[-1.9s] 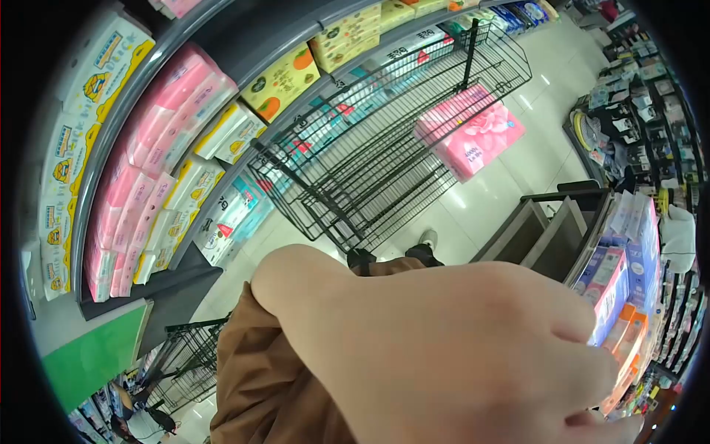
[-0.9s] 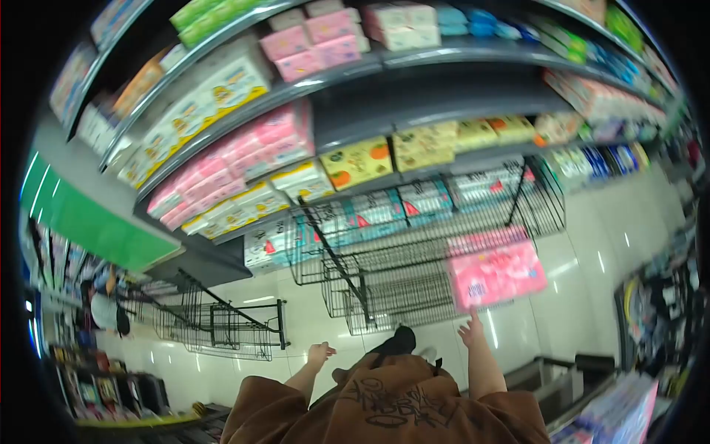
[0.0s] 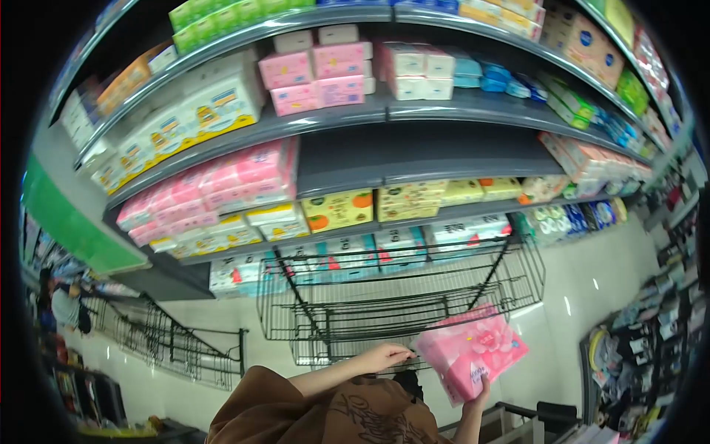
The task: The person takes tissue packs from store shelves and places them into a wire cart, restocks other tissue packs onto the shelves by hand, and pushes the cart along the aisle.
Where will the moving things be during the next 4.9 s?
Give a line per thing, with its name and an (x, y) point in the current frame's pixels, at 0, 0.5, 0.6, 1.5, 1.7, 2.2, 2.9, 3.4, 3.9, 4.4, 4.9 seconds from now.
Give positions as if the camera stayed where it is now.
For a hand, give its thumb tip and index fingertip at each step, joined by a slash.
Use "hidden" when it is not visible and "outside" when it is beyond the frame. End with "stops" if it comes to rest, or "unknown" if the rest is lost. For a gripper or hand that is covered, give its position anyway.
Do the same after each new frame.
black wire cart: (394, 302) (394, 302) (394, 302) (394, 302) (394, 302) (394, 302) (394, 302) (394, 302) (394, 302) (394, 302) (537, 292)
pink floral tissue pack: (472, 353) (520, 381) (518, 359) (336, 179) (332, 164) (332, 160) (338, 157) stops
left hand: (406, 358)/(411, 360) (417, 336)/(420, 341) (408, 335)/(416, 330) (278, 363)/(279, 356) (281, 361)/(282, 355) (276, 371)/(276, 365) (390, 324)/(395, 322) (453, 366)/(455, 361) (525, 370)/(528, 364) (581, 295)/(586, 287) (549, 259)/(548, 242)
right hand: (485, 379)/(480, 372) (526, 431)/(538, 420) (530, 415)/(539, 400) (380, 185)/(373, 181) (366, 162)/(363, 160) (337, 176)/(336, 177) (439, 385)/(439, 379) (464, 439)/(458, 439) (498, 388)/(496, 383) (542, 404)/(539, 402) (566, 377)/(562, 377)

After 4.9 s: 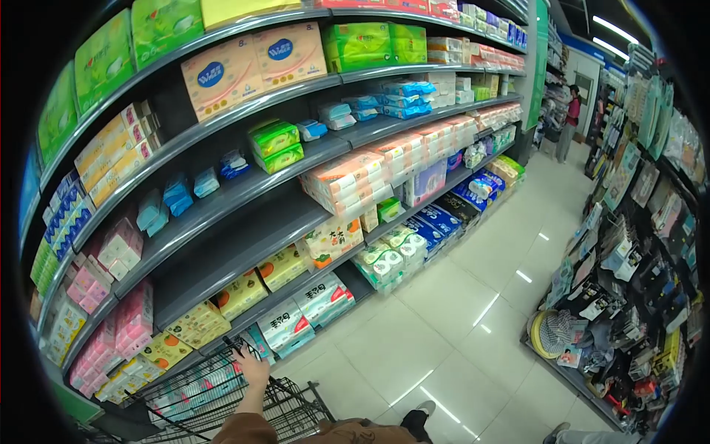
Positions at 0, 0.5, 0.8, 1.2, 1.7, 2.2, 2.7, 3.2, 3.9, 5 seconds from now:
black wire cart: (227, 402) (243, 395) (241, 391) (233, 370) (280, 337) (384, 277) (421, 248) (471, 221) (530, 193) (544, 166)
left hand: (261, 358)/(240, 345) (259, 355)/(251, 357) (254, 344)/(252, 361) (265, 341)/(260, 358) (304, 328)/(298, 346) (378, 266)/(381, 277) (403, 241)/(411, 245) (457, 212)/(456, 220) (516, 175)/(517, 179) (530, 151)/(530, 153)
right hand: (446, 440)/(443, 439) (477, 402)/(477, 402) (480, 385)/(479, 387) (499, 321)/(497, 322) (492, 285)/(490, 288) (505, 245)/(503, 249) (521, 223)/(519, 228) (510, 195)/(509, 199) (501, 169)/(493, 173) (521, 154)/(518, 155)

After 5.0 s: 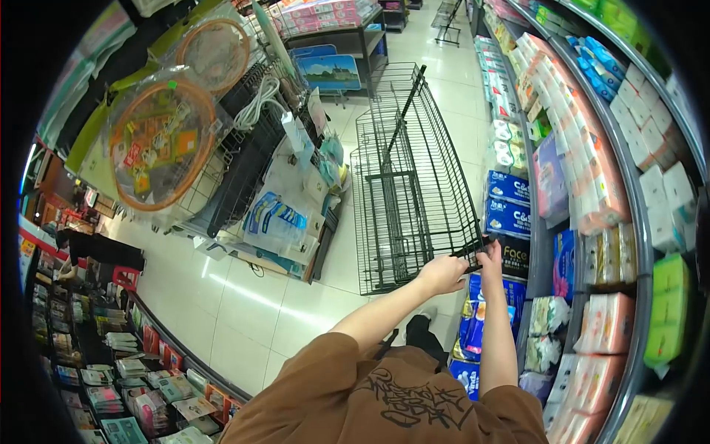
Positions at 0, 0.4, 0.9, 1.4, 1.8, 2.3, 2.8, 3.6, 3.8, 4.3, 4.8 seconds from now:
black wire cart: (413, 183) (395, 244) (411, 331) (419, 381) (393, 386) (366, 440) (367, 437) (377, 400) (390, 395) (384, 405) (417, 406)
left hand: (462, 282)/(458, 272) (411, 371)/(409, 362) (395, 438)/(384, 430) outside outside outside outside (266, 381)/(272, 381) (260, 353)/(266, 349) (380, 317)/(389, 301) (478, 314)/(483, 314)
right hand: (480, 254)/(486, 237) (441, 343)/(460, 324) (411, 414)/(436, 398) outside outside outside outside outside outside outside outside

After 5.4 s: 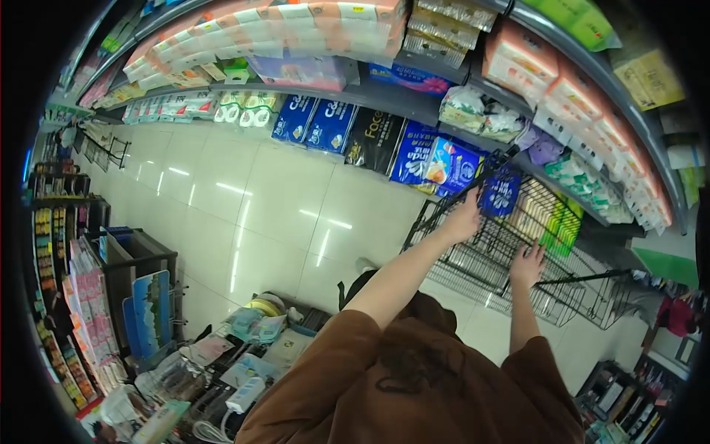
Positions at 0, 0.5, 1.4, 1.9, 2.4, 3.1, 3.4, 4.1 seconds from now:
black wire cart: (513, 246) (512, 226) (558, 172) (572, 195) (528, 191) stops
peach-orange tissue pack: (524, 53) (524, 53) (524, 53) (524, 53) (524, 53) (509, 61) (534, 81) (617, 258)
left hand: (477, 213)/(476, 190) (364, 151)/(368, 146) (336, 160)/(337, 160) (372, 148)/(372, 149) (311, 185)/(312, 185) (317, 175)/(320, 175) (326, 162)/(327, 164) (333, 166)/(335, 168)
right hand: (524, 245)/(540, 239) (525, 235)/(539, 227) (495, 128)/(514, 119) (489, 141)/(513, 133) (503, 132)/(513, 127) (502, 84)/(503, 83) (570, 150)/(568, 143) (606, 303)/(611, 297)

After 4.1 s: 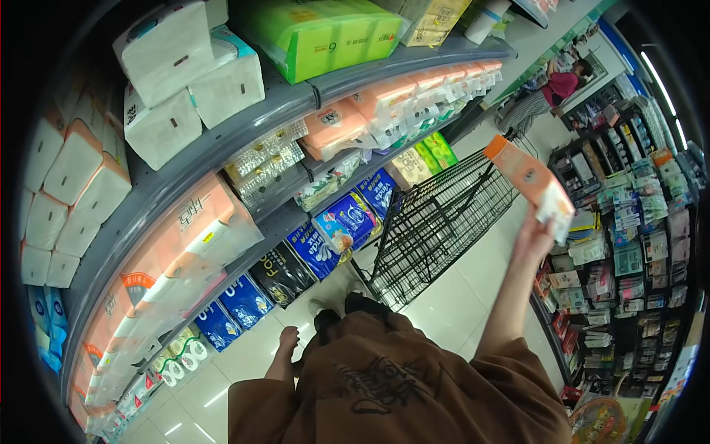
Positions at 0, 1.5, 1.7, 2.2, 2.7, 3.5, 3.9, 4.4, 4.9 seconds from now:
black wire cart: (438, 228) (438, 228) (438, 228) (438, 228) (438, 228) (438, 228) (491, 184) (481, 166) (489, 160)
peach-orange tissue pack: (530, 183) (475, 189) (475, 189) (475, 189) (475, 189) (461, 197) (469, 191) (505, 163) (516, 152)
peach-orange tissue pack: (334, 129) (334, 129) (332, 126) (415, 165) (521, 185) (490, 173) (496, 168) (520, 145) (528, 140)
left hand: (296, 329)/(297, 328) (289, 351)/(289, 349) (295, 371)/(294, 369) (290, 349)/(288, 346) (307, 289)/(306, 286) (329, 265)/(329, 257) (424, 228)/(423, 225) (427, 226)/(424, 225) (441, 213)/(437, 212)
right hand: (550, 214)/(547, 202) (343, 131)/(334, 155) (338, 126)/(331, 137) (488, 192)/(482, 176) (497, 218)/(486, 215) (453, 199)/(447, 202) (460, 194)/(454, 194) (499, 166)/(495, 166) (467, 142)/(465, 143)

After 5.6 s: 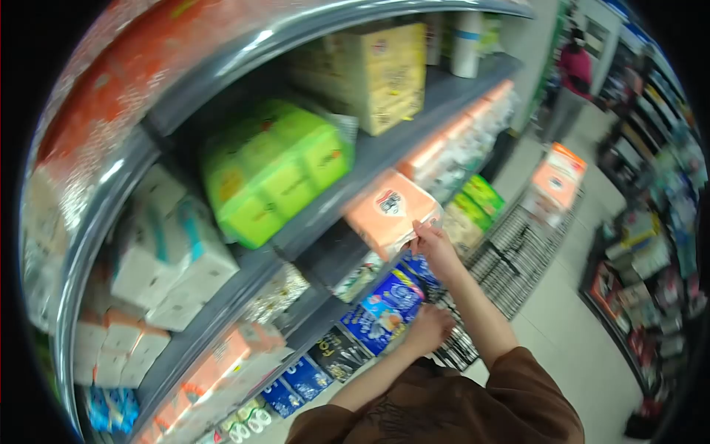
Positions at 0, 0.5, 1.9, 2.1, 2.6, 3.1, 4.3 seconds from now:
black wire cart: (505, 266) (500, 285) (511, 270) (508, 268) (504, 265) (510, 274) (511, 264)
peach-orange tissue pack: (393, 212) (519, 273) (523, 245) stops
peach-orange tissue pack: (370, 211) (370, 211) (370, 211) (370, 211) (394, 220) (524, 288) (529, 229)
left hand: (450, 328)/(448, 325) (453, 326)/(450, 324) (456, 324)/(452, 323) (454, 324)/(452, 322) (453, 324)/(452, 321) (453, 325)/(452, 321) (445, 283)/(445, 281)
right hand: (424, 223)/(417, 235) (539, 325)/(528, 318) (455, 255)/(447, 262) (410, 212)/(408, 227) (423, 225)/(418, 234) (581, 322)/(573, 309) (462, 313)/(461, 309)

